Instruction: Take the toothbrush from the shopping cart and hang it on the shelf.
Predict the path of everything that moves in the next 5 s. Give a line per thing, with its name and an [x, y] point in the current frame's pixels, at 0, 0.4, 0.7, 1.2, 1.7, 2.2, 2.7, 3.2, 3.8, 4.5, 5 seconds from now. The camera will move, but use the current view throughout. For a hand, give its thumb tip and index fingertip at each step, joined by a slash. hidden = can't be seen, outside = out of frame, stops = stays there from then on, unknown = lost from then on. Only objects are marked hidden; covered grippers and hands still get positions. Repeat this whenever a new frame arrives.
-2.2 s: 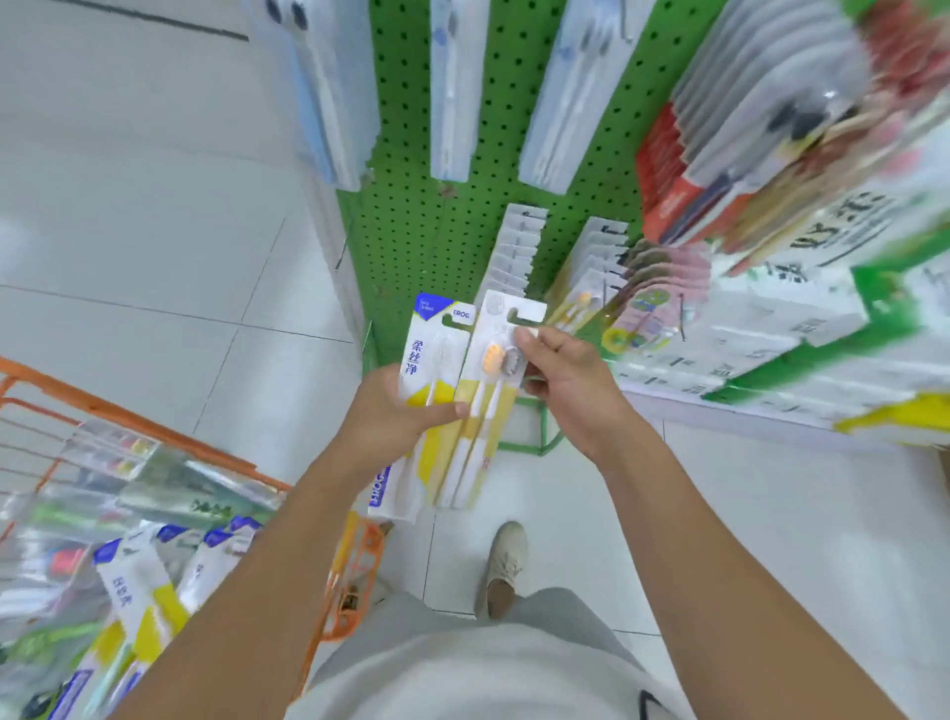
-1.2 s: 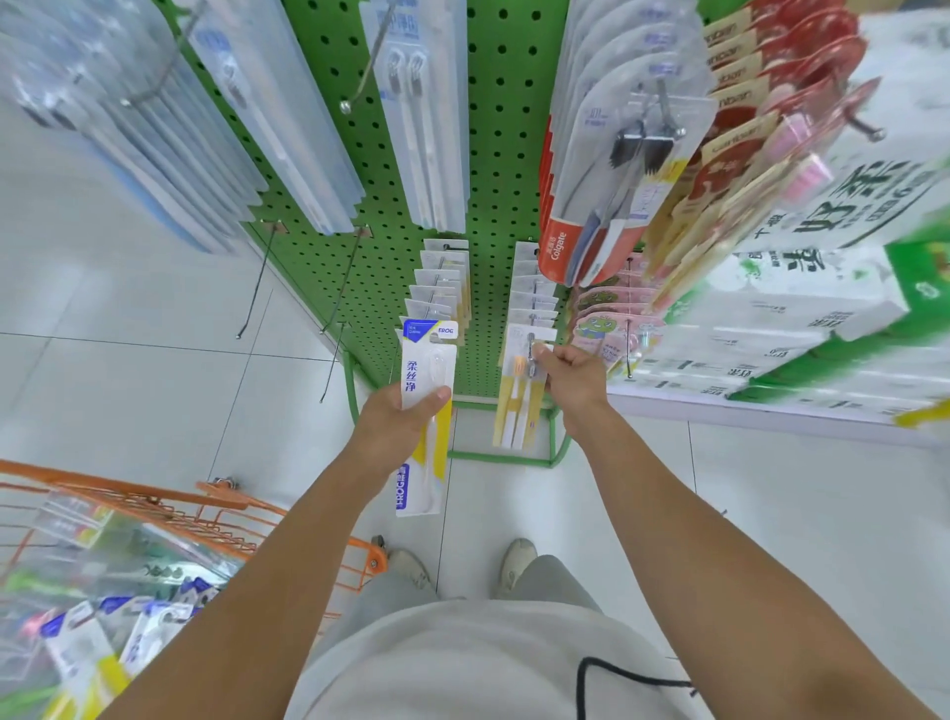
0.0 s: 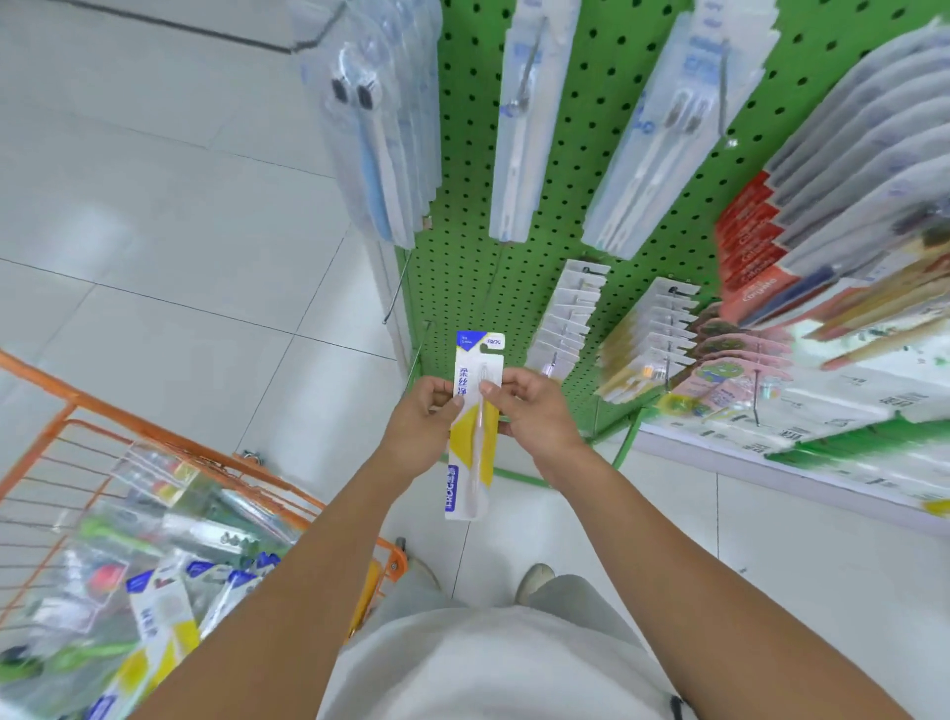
yellow and white toothbrush pack: [473, 426] [471, 406] [484, 345] [501, 282] stops
yellow and white toothbrush pack: hidden hidden hidden hidden hidden [225, 632] [172, 656] [324, 513] [473, 417] [487, 322] [488, 284]
yellow and white toothbrush pack: [165, 624] [165, 624] [165, 624] [165, 624] [165, 624] [189, 621] [133, 641] [285, 430] [403, 401] [411, 416] [444, 409]
left hand: [459, 396]/[460, 395] [446, 385]/[452, 373] [444, 382]/[445, 369] [404, 413]/[412, 406] [221, 598]/[213, 596] [223, 683]/[154, 688] [146, 704]/[106, 695] [309, 513]/[299, 486] [438, 413]/[430, 428] [426, 427]/[418, 448] [461, 416]/[464, 411]
right hand: [480, 389]/[479, 388] [473, 363]/[471, 364] [485, 320]/[486, 351] [475, 338]/[467, 354] [304, 575]/[300, 556] [241, 614]/[257, 573] [212, 576]/[214, 583] [343, 402]/[336, 412] [477, 403]/[478, 397] [496, 320]/[491, 367] [455, 388]/[456, 391]

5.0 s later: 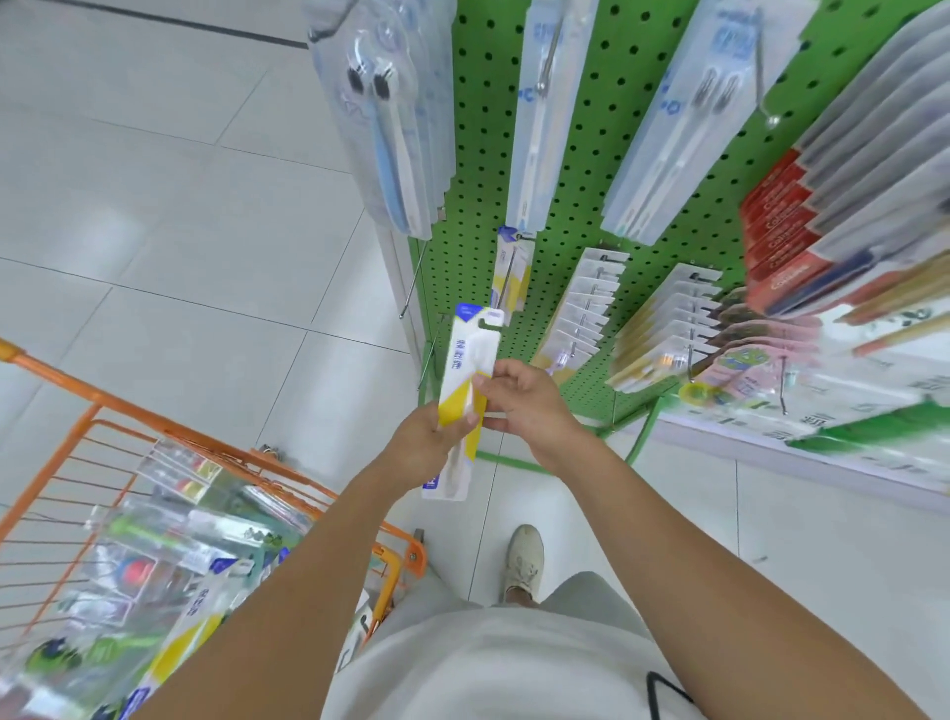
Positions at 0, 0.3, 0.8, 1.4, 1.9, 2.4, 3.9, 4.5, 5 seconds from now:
yellow and white toothbrush pack: [462, 402] [475, 412] [506, 346] [502, 293] [502, 293] [502, 293] [502, 293] hidden hidden
yellow and white toothbrush pack: hidden hidden hidden hidden [224, 632] [212, 643] [483, 408] [500, 337] [500, 292]
yellow and white toothbrush pack: [186, 635] [186, 635] [186, 635] [186, 635] [186, 635] [195, 624] [421, 397] [419, 416] [442, 415]
left hand: [480, 410]/[482, 404] [471, 423]/[463, 424] [436, 432]/[430, 431] [308, 567]/[298, 570] [196, 680]/[136, 663] [158, 655]/[164, 650] [434, 386]/[438, 385] [431, 406]/[428, 422] [454, 408]/[458, 408]
right hand: [472, 381]/[474, 384] [480, 387]/[478, 394] [509, 322]/[506, 366] [388, 511]/[395, 517] [280, 616]/[283, 574] [281, 591]/[281, 599] [484, 387]/[484, 387] [504, 312]/[505, 352] [476, 379]/[463, 401]

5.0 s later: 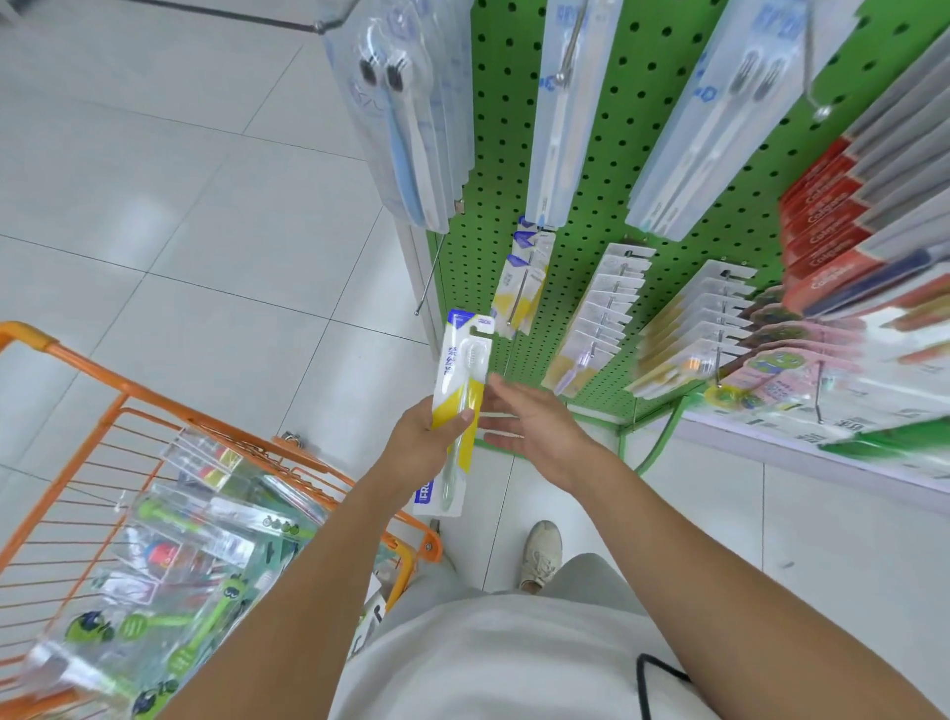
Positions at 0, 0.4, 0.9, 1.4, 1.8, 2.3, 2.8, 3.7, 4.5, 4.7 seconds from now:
yellow and white toothbrush pack: [456, 413] [485, 401] [515, 325] [516, 307] stops
yellow and white toothbrush pack: hidden hidden hidden hidden [288, 613] [288, 613] [293, 612] [304, 551] [506, 411] [503, 400]
yellow and white toothbrush pack: hidden hidden hidden hidden [272, 603] [272, 603] [286, 593] [289, 518] [430, 443] [428, 439]
left hand: [468, 407]/[472, 407] [476, 406]/[462, 410] [443, 417]/[438, 424] [365, 506]/[360, 513] [238, 660]/[204, 652] [230, 662]/[218, 638] [272, 631]/[250, 630] [313, 541]/[303, 519] [460, 408]/[448, 408] [442, 401]/[440, 420]
right hand: [491, 378]/[477, 400] [497, 380]/[497, 387] [520, 313]/[515, 355] [439, 451]/[436, 467] [304, 606]/[302, 568] [305, 574]/[292, 553] [314, 553]/[302, 540] [335, 447]/[331, 414] [513, 361]/[512, 366] [507, 356]/[508, 360]

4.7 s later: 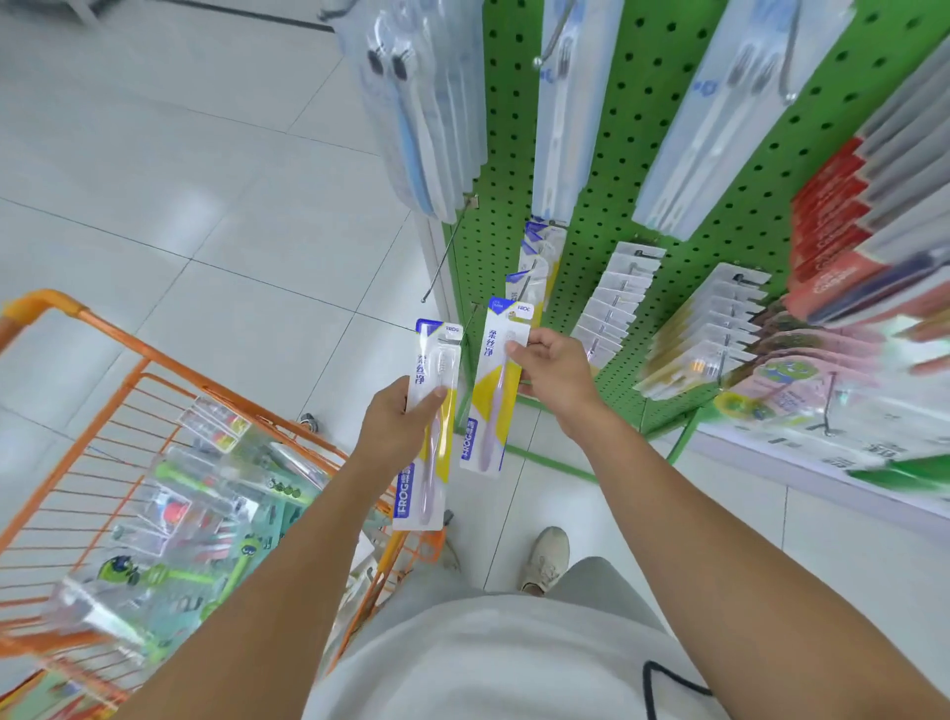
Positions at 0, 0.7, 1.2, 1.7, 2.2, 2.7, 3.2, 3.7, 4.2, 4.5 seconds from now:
yellow and white toothbrush pack: [494, 386] [505, 300] [505, 300] hidden hidden hidden hidden hidden hidden hidden
yellow and white toothbrush pack: [427, 425] [455, 417] [485, 403] [510, 355] [520, 315] stops
yellow and white toothbrush pack: hidden hidden hidden hidden hidden [241, 615] [241, 615] [241, 615] [235, 585] [184, 569]
yellow and white toothbrush pack: hidden hidden hidden hidden hidden [315, 564] [315, 564] [282, 551] [269, 567] [224, 513]
left hand: [440, 386]/[438, 406] [467, 389]/[465, 399] [472, 392]/[467, 390] [448, 395]/[449, 392] [396, 447]/[393, 446] [278, 623]/[248, 592] [274, 626]/[272, 612] [231, 578]/[226, 583] [219, 580]/[214, 590] [160, 531]/[147, 498]
right hand: [508, 348]/[509, 353] [491, 360]/[490, 368] [489, 356]/[497, 350] [508, 312]/[525, 338] [471, 418]/[479, 430] [345, 564]/[329, 522] [347, 523]/[334, 521] [300, 517]/[295, 520] [285, 530]/[295, 509] [258, 493]/[258, 470]

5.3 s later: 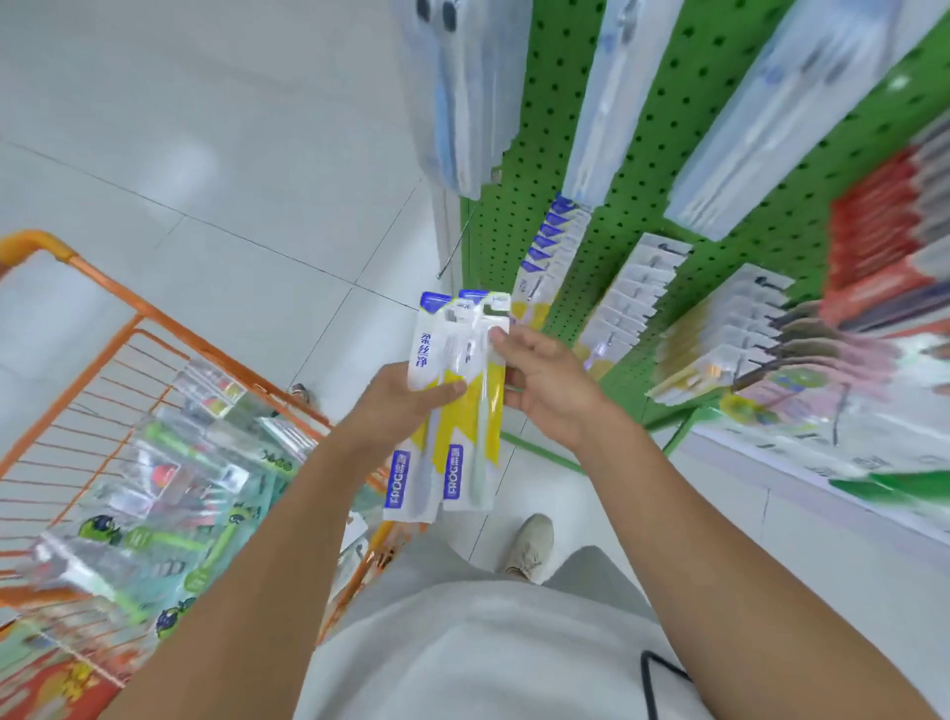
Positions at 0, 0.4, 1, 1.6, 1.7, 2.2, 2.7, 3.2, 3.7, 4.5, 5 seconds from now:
yellow and white toothbrush pack: [473, 401] [509, 368] [529, 303] [528, 297] [528, 297] hidden hidden hidden hidden hidden hidden
yellow and white toothbrush pack: [425, 408] [437, 384] [463, 372] [482, 394] [481, 397] [499, 366] [518, 334] [527, 338] stops
pale green toothbrush pack with blue bristles: [282, 568] [282, 568] [282, 568] [282, 568] [282, 568] [282, 568] [282, 568] [282, 568] [282, 568] [255, 564] [230, 510]
left hand: [462, 387]/[463, 382] [464, 346]/[468, 346] [482, 347]/[478, 355] [503, 369]/[496, 378] [507, 372]/[504, 379] [491, 360]/[493, 345] [470, 362]/[468, 354] [460, 382]/[454, 373] [255, 583]/[235, 576] [199, 605]/[173, 582] [200, 556]/[184, 535]
right hand: [487, 338]/[477, 343] [519, 324]/[516, 326] [538, 311]/[532, 345] [498, 350]/[508, 345] [498, 361]/[505, 358] [515, 328]/[521, 330] [517, 327]/[533, 339] [506, 367]/[525, 378] [322, 536]/[319, 506] [314, 489]/[307, 453] [280, 452]/[271, 419]

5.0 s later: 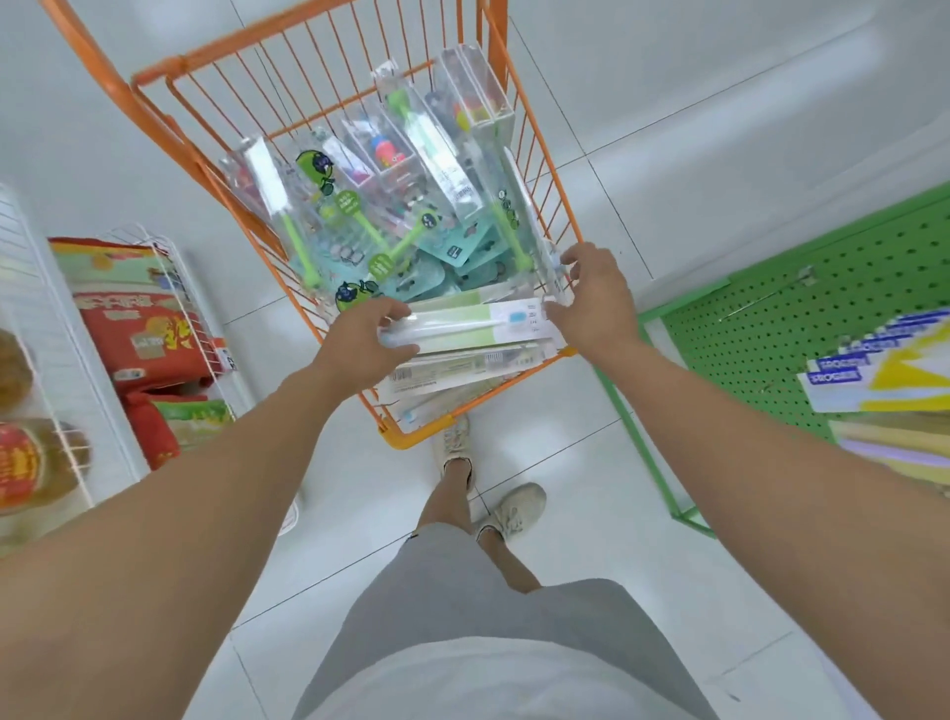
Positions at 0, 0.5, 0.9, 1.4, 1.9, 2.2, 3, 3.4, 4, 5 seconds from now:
pale green toothbrush pack with blue bristles: [463, 325] [445, 301] [395, 219] [369, 138] [347, 87] [631, 121] [923, 295] [940, 276] outside outside
pale green toothbrush pack with black bristles: [460, 301] [441, 281] [390, 206] [322, 116] [302, 100] [562, 118] [811, 256] [823, 232] [823, 304] [920, 267]
left hand: [417, 349]/[408, 315] [403, 331]/[380, 283] [365, 263]/[359, 235] [329, 118]/[327, 122] [337, 69]/[352, 81] [618, 121]/[621, 117] [846, 263]/[858, 250] [858, 237]/[866, 225] [837, 299]/[842, 288] [743, 226]/[743, 216]
right hand: [548, 306]/[563, 265] [516, 290]/[521, 260] [454, 240]/[451, 241] [397, 153]/[410, 133] [414, 132]/[423, 121] [679, 100]/[674, 105] [935, 277]/[918, 327] [920, 284]/[869, 302] [886, 283]/[894, 282] [923, 261]/[904, 290]

